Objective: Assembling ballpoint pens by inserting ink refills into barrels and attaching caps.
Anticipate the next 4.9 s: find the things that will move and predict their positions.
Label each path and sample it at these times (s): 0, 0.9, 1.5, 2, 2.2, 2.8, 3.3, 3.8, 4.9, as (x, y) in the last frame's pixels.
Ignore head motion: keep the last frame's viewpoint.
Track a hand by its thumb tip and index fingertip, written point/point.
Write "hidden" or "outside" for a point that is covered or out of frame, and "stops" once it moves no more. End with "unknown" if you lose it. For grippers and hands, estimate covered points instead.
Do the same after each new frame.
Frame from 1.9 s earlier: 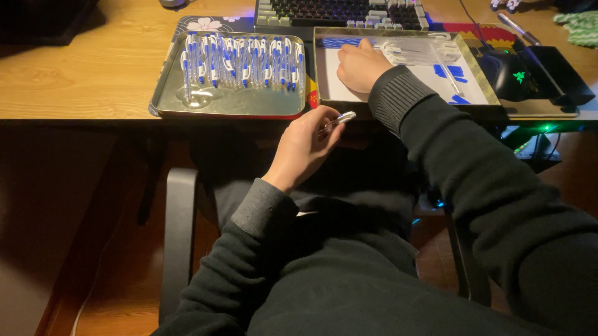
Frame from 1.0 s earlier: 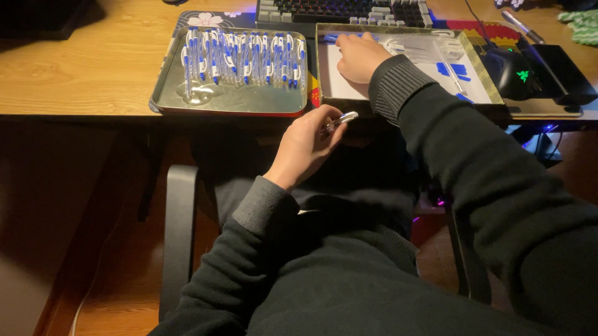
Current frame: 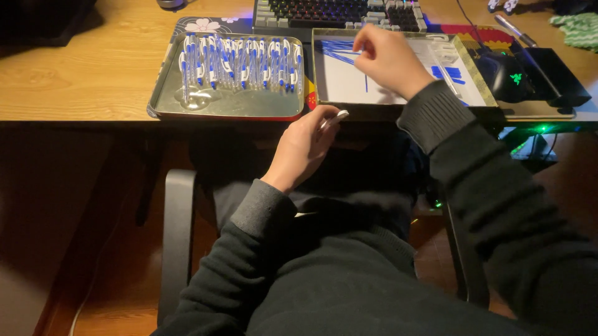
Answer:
clear pen barrel with white clip: (332, 120) (330, 126) (329, 128) (326, 125) (324, 123) (325, 124) (327, 127) (324, 128) (331, 133)
thin blue ink refill: (364, 67) (392, 89) (389, 92) (384, 98) (371, 103) hidden hidden hidden hidden
blue pen plunger cap: hidden hidden hidden hidden hidden hidden hidden (454, 102) (366, 116)
left hand: (337, 127)/(337, 119) (354, 127)/(349, 116) (353, 127)/(346, 126) (347, 122)/(342, 124) (347, 119)/(344, 115) (347, 122)/(344, 120) (350, 125)/(347, 124) (349, 125)/(346, 126) (356, 132)/(357, 123)
right hand: (363, 57)/(356, 55) (380, 96)/(380, 83) (378, 95)/(416, 59) (406, 83)/(413, 74) (394, 87)/(401, 80) (437, 85)/(443, 89) (450, 106)/(448, 109) (450, 104)/(451, 104) (376, 102)/(379, 97)

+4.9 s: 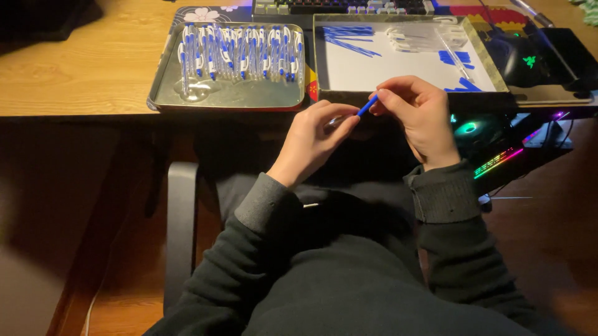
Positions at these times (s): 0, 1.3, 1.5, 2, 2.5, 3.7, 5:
clear pen barrel with white clip: (332, 123) (323, 120) (322, 122) (340, 117) (342, 125) (341, 117) (338, 110)
blue pen plunger cap: (368, 105) (357, 102) (356, 105) (363, 102) (372, 118) hidden (368, 107)
left hand: (357, 121)/(359, 112) (347, 108)/(350, 103) (348, 113)/(348, 107) (359, 122)/(358, 103) (353, 130)/(352, 121) (356, 118)/(360, 105) (339, 116)/(340, 112)
right hand: (378, 90)/(381, 84) (366, 96)/(366, 87) (364, 99)/(362, 90) (368, 96)/(368, 86) (373, 86)/(363, 78) (364, 97)/(356, 85) (411, 73)/(397, 61)

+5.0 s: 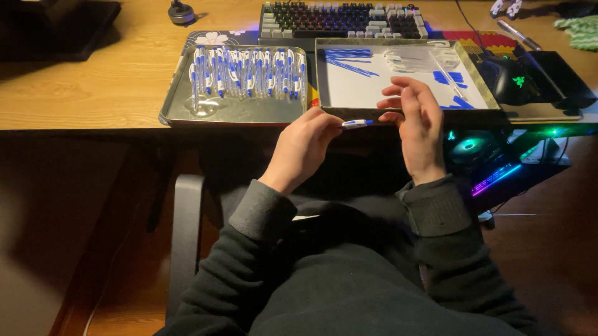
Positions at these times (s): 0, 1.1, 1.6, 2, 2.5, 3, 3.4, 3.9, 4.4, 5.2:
clear pen barrel with white clip: (340, 125) (341, 126) (344, 129) (359, 141) (236, 79) (193, 82) (193, 72) (190, 63) stops
left hand: (341, 131)/(341, 126) (341, 131)/(343, 127) (345, 134)/(346, 130) (358, 146)/(358, 143) (240, 91)/(240, 87) (195, 90)/(193, 86) (206, 92)/(199, 88) (195, 81)/(196, 75) (194, 77)/(195, 63) (192, 60)/(193, 54)
right hand: (407, 91)/(394, 80) (395, 96)/(398, 72) (394, 97)/(393, 77) (377, 104)/(383, 78) (402, 92)/(401, 77) (388, 102)/(392, 82) (386, 103)/(386, 85) (384, 105)/(379, 90) (380, 106)/(375, 93) (378, 107)/(373, 94)

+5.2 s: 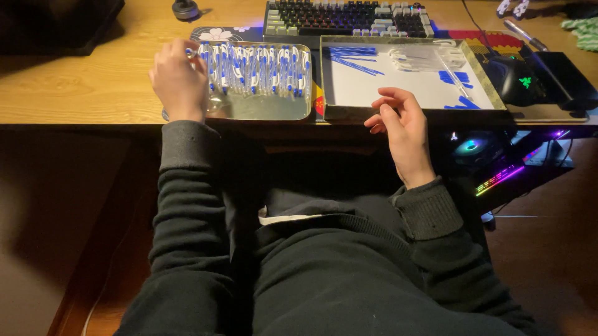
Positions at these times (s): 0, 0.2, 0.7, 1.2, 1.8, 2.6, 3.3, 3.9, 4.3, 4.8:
clear pen barrel with white clip: (454, 77) (454, 77) (454, 77) (454, 77) (454, 77) (454, 77) (454, 77) (454, 77) (454, 77) (424, 77)
left hand: (196, 57)/(196, 50) (195, 66)/(195, 65) (197, 77)/(196, 85) (197, 76)/(196, 86) (210, 64)/(198, 83) (250, 81)/(249, 79) (267, 97)/(269, 93) (264, 98)/(266, 95) (294, 108)/(295, 104) (313, 126)/(314, 121)
right hand: (383, 107)/(378, 94) (382, 107)/(377, 94) (381, 109)/(376, 96) (381, 109)/(376, 97) (382, 108)/(375, 97) (551, 69)/(546, 60) (496, 85)/(510, 63) (527, 57)/(537, 47) (449, 37)/(440, 43) (420, 88)/(418, 76)

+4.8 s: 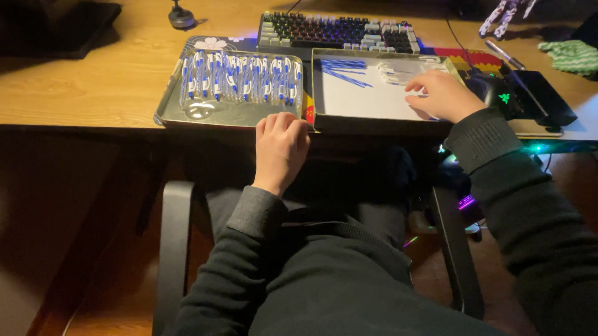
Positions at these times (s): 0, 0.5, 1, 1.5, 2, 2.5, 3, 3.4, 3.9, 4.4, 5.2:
clear pen barrel with white clip: hidden hidden hidden (416, 69) (410, 48) (345, 97) (313, 97) (298, 131) (300, 117) (306, 124) (312, 139)
left hand: (304, 135)/(305, 130) (302, 136)/(307, 129) (301, 134)/(308, 128) (302, 133)/(308, 129) (327, 120)/(318, 98) (326, 110)/(327, 102) (290, 91)/(293, 88) (272, 87)/(291, 112) (311, 109)/(315, 128) (321, 116)/(318, 140) (324, 144)/(319, 150)
right hand: (408, 101)/(407, 90) (413, 96)/(414, 85) (429, 87)/(429, 72) (443, 77)/(441, 67) (405, 37)/(400, 38) (355, 94)/(344, 93) (349, 101)/(344, 78) (329, 107)/(326, 91) (332, 101)/(328, 93) (332, 86)/(344, 91) (328, 122)/(330, 119)

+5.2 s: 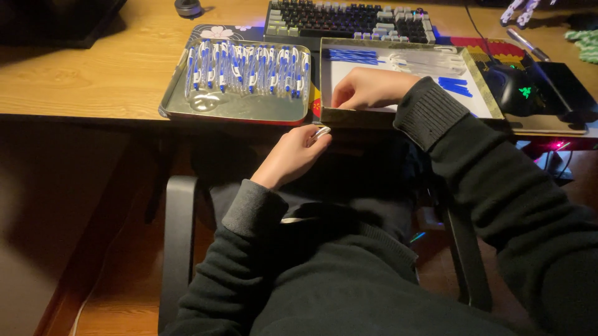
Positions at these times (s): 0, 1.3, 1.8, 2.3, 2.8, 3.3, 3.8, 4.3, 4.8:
clear pen barrel with white clip: (318, 133) (323, 132) (332, 137) (332, 140) (333, 138) (334, 136) (335, 141) (328, 140) (330, 143)
small metal pen spring: hidden (375, 79) (350, 131) (347, 133) hidden hidden hidden hidden hidden
left hand: (330, 139)/(324, 145) (337, 134)/(340, 127) (342, 141)/(344, 125) (339, 146)/(343, 132) (342, 148)/(337, 135) (347, 142)/(334, 139) (349, 145)/(335, 144) (342, 144)/(330, 142) (343, 146)/(331, 144)
right hand: (334, 116)/(336, 113) (379, 81)/(370, 78) (357, 132)/(352, 123) (352, 131)/(347, 126) (345, 135)/(341, 132) (434, 93)/(434, 95) (377, 96)/(374, 99) (349, 84)/(368, 91) (350, 74)/(363, 84)

